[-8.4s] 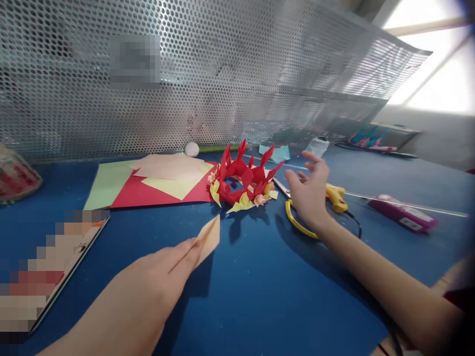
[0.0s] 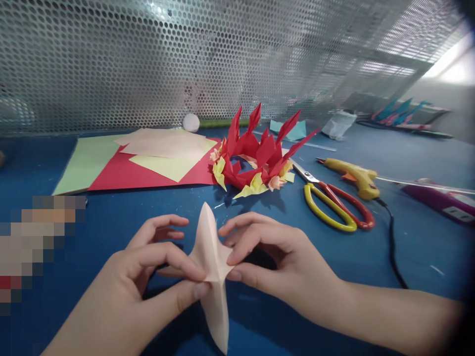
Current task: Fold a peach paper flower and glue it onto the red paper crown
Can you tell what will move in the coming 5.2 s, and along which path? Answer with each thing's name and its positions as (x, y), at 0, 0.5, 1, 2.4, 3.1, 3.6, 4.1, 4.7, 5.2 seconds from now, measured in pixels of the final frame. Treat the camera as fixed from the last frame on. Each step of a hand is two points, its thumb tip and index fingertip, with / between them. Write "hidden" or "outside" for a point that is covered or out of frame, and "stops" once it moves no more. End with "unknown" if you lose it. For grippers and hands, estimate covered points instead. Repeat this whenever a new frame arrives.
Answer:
folded peach paper triangle: (213, 272) (210, 275) (204, 271) (206, 275) (200, 266) (197, 266) (199, 274) (212, 291) (204, 271)
left hand: (199, 274)/(193, 290) (201, 267)/(214, 278) (194, 259)/(204, 268) (206, 269)/(210, 283) (215, 257)/(214, 269) (210, 270)/(201, 287) (206, 274)/(182, 323) (217, 301)/(207, 319) (214, 279)/(201, 294)
right hand: (220, 275)/(231, 274) (223, 267)/(215, 272) (211, 263)/(206, 269) (216, 265)/(219, 268) (202, 260)/(204, 253) (204, 265)/(196, 254) (200, 269)/(200, 274) (197, 271)/(214, 272) (204, 255)/(222, 275)

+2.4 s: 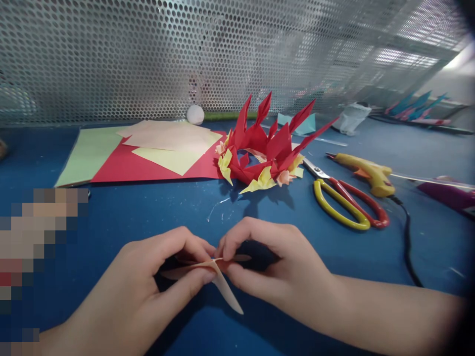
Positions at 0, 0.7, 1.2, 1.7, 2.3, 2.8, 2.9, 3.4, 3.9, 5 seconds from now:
folded peach paper triangle: (214, 271) (208, 262) (204, 262) (207, 270) (221, 289) (211, 267) (211, 270) (228, 283) (227, 279) (194, 276)
left hand: (213, 265)/(218, 280) (223, 252)/(222, 266) (218, 267)/(209, 283) (214, 270)/(189, 321) (225, 298)/(215, 317) (221, 276)/(208, 290) (219, 275)/(204, 292) (230, 277)/(220, 320) (220, 265)/(217, 282) (206, 247)/(188, 274)
right hand: (223, 261)/(228, 264) (210, 256)/(212, 249) (211, 261)/(203, 249) (207, 265)/(208, 271) (205, 268)/(223, 269) (212, 250)/(230, 272) (211, 251)/(230, 273) (218, 244)/(229, 265) (206, 246)/(232, 256) (221, 275)/(217, 267)

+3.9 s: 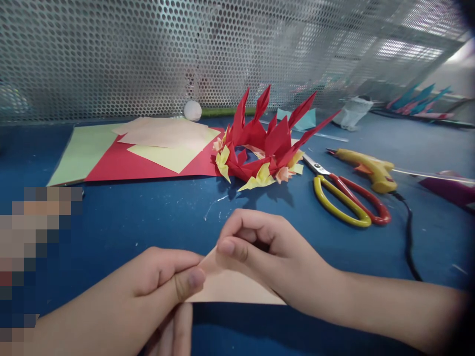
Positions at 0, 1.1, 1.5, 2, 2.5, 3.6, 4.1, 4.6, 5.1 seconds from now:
folded peach paper triangle: (223, 281) (188, 278) (195, 272) (194, 254) (193, 253) (198, 278) (194, 266) (194, 271) (200, 281)
left hand: (216, 266)/(214, 282) (200, 248)/(181, 276) (201, 244)/(195, 263) (209, 249)/(196, 222) (214, 251)/(209, 251) (215, 285)/(198, 299) (221, 280)/(203, 281) (217, 275)/(197, 292) (219, 251)/(205, 264)
right hand: (199, 248)/(228, 256) (215, 277)/(211, 269) (219, 285)/(198, 265) (221, 265)/(213, 271) (234, 257)/(211, 278) (197, 264)/(205, 267) (199, 263)/(220, 270) (198, 266)/(230, 274) (202, 265)/(231, 278)

